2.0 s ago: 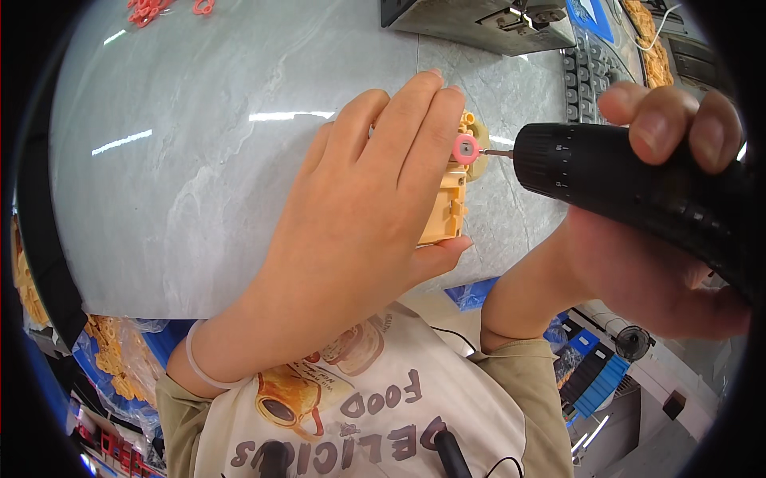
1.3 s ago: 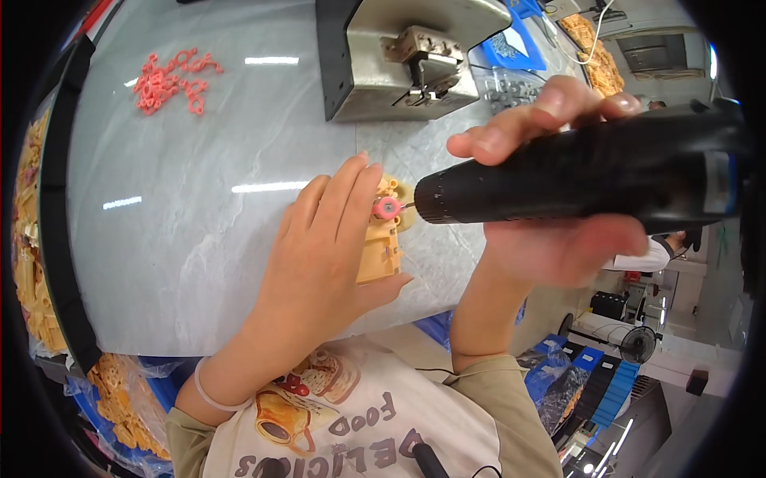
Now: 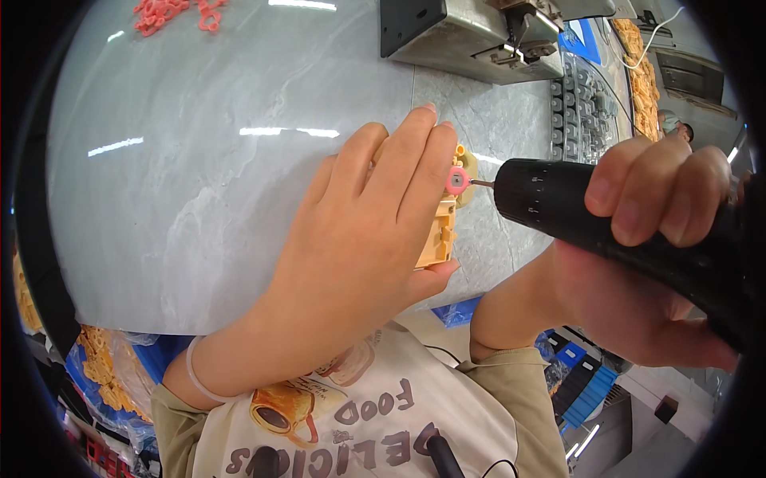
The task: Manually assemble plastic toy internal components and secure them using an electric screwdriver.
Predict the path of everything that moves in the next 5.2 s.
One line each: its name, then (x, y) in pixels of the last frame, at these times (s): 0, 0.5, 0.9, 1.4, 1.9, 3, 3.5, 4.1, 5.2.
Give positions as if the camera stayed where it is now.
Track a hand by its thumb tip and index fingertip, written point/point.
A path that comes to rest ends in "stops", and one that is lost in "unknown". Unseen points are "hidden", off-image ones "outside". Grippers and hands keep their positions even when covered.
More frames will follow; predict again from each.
black electric screwdriver: (622, 221) (601, 220) (610, 206) (608, 212) (622, 225) (656, 77) (653, 64) (667, 199) (598, 173)
left hand: (424, 257)/(456, 133) (407, 273)/(451, 137) (420, 262)/(454, 131) (419, 262)/(452, 132) (419, 259)/(453, 132) (419, 263)/(445, 133) (420, 261)/(450, 131) (418, 259)/(446, 131) (432, 254)/(459, 120)

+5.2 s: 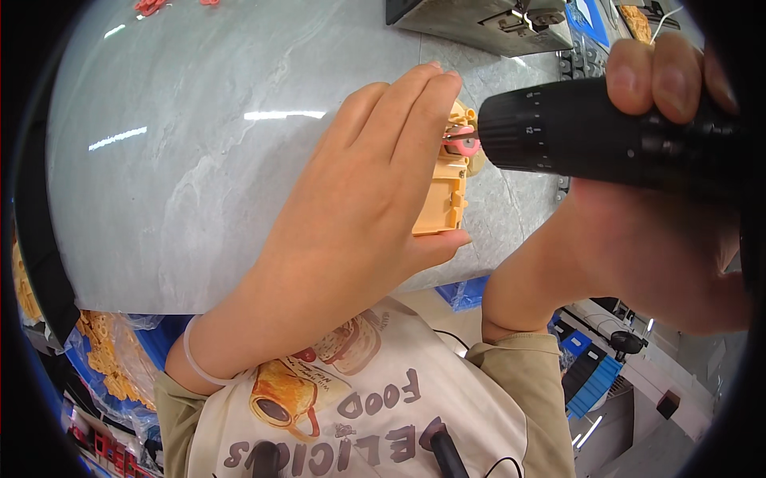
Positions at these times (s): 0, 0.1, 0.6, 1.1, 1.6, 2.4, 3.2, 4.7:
black electric screwdriver: (616, 134) (621, 140) (648, 195) (661, 177) (633, 169) (658, 193) (633, 172) (641, 184)
yellow toy housing with pink ring: (443, 177) (444, 176) (478, 191) (467, 185) (456, 179) (444, 180) (403, 181) hidden
left hand: (442, 226)/(469, 84) (442, 228)/(468, 85) (449, 237)/(462, 85) (448, 230)/(464, 92) (448, 225)/(464, 86) (444, 229)/(462, 86) (435, 258)/(437, 60) unknown
right hand: (737, 299)/(724, 131) (730, 332)/(734, 148) unknown

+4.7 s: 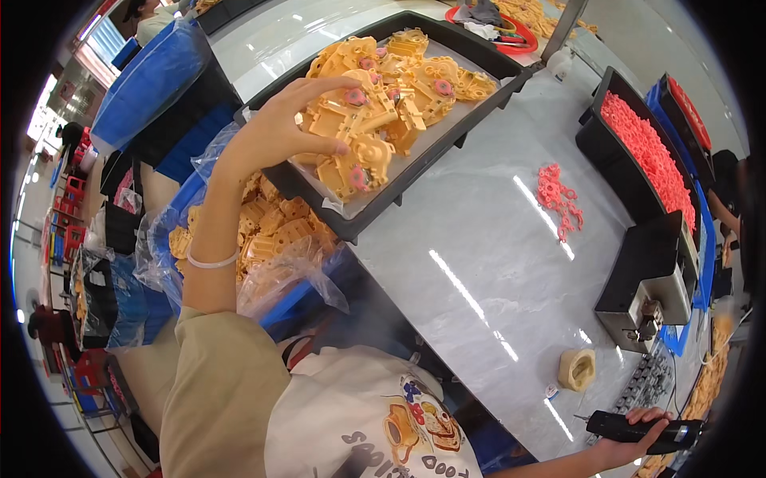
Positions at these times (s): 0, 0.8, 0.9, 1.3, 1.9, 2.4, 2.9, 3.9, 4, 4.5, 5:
black electric screwdriver: (644, 430) (630, 426) (629, 426) (621, 424) (653, 427) (653, 411) (655, 405) (658, 391) stops
yellow toy housing with pink ring: (339, 116) (324, 153) stops
yellow toy housing: hidden hidden hidden hidden hidden hidden (233, 236) (570, 389) (581, 379) (580, 353) (581, 364)
left hand: (349, 153)/(357, 88) (223, 98)/(227, 86) (208, 125)/(212, 116) (242, 256)/(226, 252) (206, 263)/(216, 250) (200, 266)/(203, 258) (197, 227)/(191, 190) (543, 404)/(555, 408) (556, 375)/(574, 385) (559, 360)/(587, 347) (561, 394)/(592, 362)

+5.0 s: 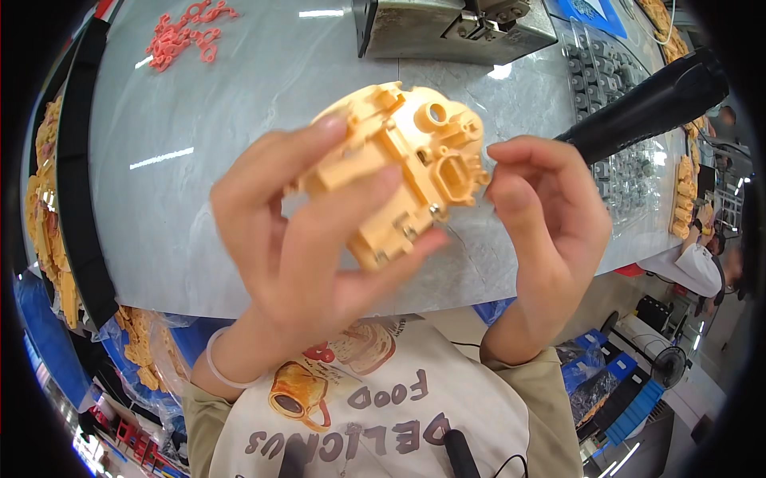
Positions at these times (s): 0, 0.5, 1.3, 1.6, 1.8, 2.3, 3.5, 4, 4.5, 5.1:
yellow toy housing: (393, 173) (398, 184) (389, 191) (392, 192) (398, 195) (389, 194) (411, 211) (425, 217) (420, 120) (425, 206)
pink plastic retaining ring: hidden hidden hidden hidden hidden hidden hidden hidden (224, 59) (498, 166)
left hand: (420, 235)/(386, 167) (387, 285)/(404, 265) (373, 261)/(418, 127) (381, 269)/(415, 135) (398, 265)/(429, 135) (400, 263)/(414, 133) (409, 256)/(432, 100) (425, 248)/(420, 107) (451, 255)/(438, 142) (424, 257)/(436, 106)
right hand: (470, 203)/(490, 146) (435, 202)/(444, 127) (436, 211)/(452, 164) (448, 203)/(456, 171) (453, 201)/(461, 168) (640, 133)/(644, 121) (444, 182)/(439, 156) (435, 221)/(434, 176) (232, 57)/(230, 43) (499, 208)/(500, 157)

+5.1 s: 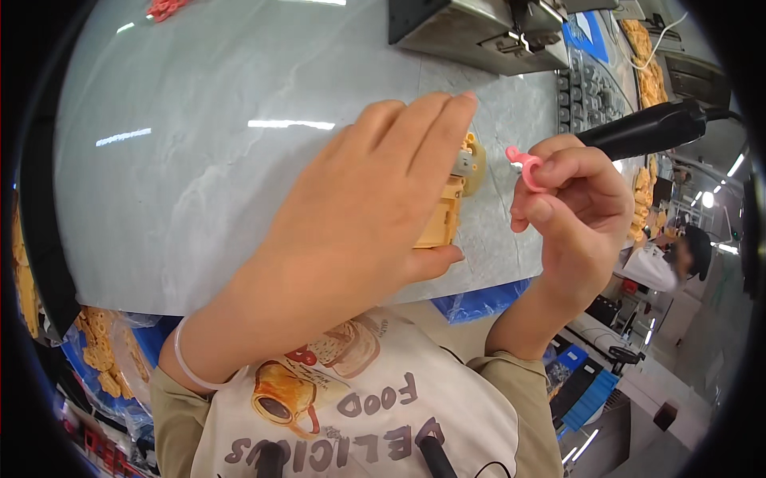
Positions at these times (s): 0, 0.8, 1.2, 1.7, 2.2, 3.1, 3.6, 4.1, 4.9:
yellow toy housing: (446, 197) (436, 200) (437, 201) (436, 203) (440, 203) (432, 179) (422, 178) (422, 180) (427, 186)
pink plastic retaining ring: (529, 170) (462, 170) (461, 169) (454, 168) (464, 167) (461, 163) (459, 162) (453, 165) (451, 160)
left hand: (433, 247)/(475, 108) (435, 251)/(486, 94) (436, 251)/(498, 101) (421, 246)/(478, 107) (421, 240)/(484, 109) (425, 222)/(417, 157) (405, 228)/(408, 159) (388, 225)/(427, 163) (433, 253)/(461, 96)
right hand: (525, 204)/(533, 163) (458, 187)/(461, 150) (470, 187)/(471, 151) (460, 179)/(463, 150) (468, 178)/(478, 152) (480, 161)/(496, 142) (476, 163)/(499, 155) (465, 165)/(486, 155) (612, 119)/(604, 94)

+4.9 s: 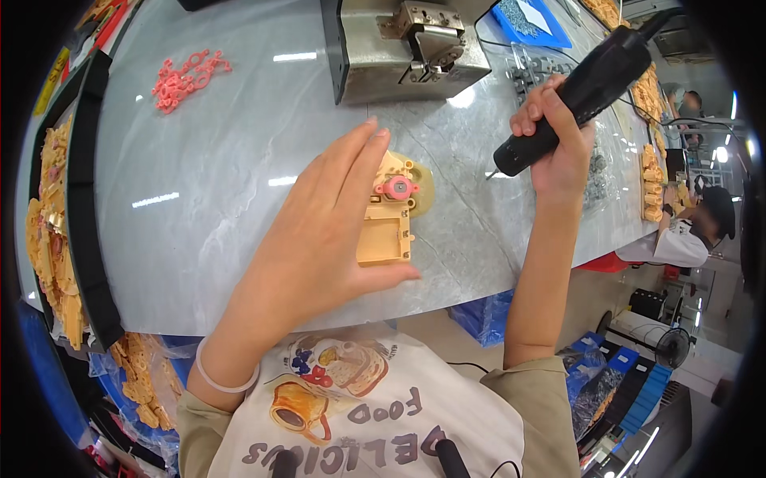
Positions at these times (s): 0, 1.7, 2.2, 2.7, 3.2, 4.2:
black electric screwdriver: (577, 102) (529, 18) (603, 99) (610, 158) (633, 159) (581, 156)
right hand: (552, 101)/(543, 80) outside (673, 69)/(643, 41) (710, 239)/(660, 76) (688, 233)/(656, 70) (716, 330)/(651, 67)

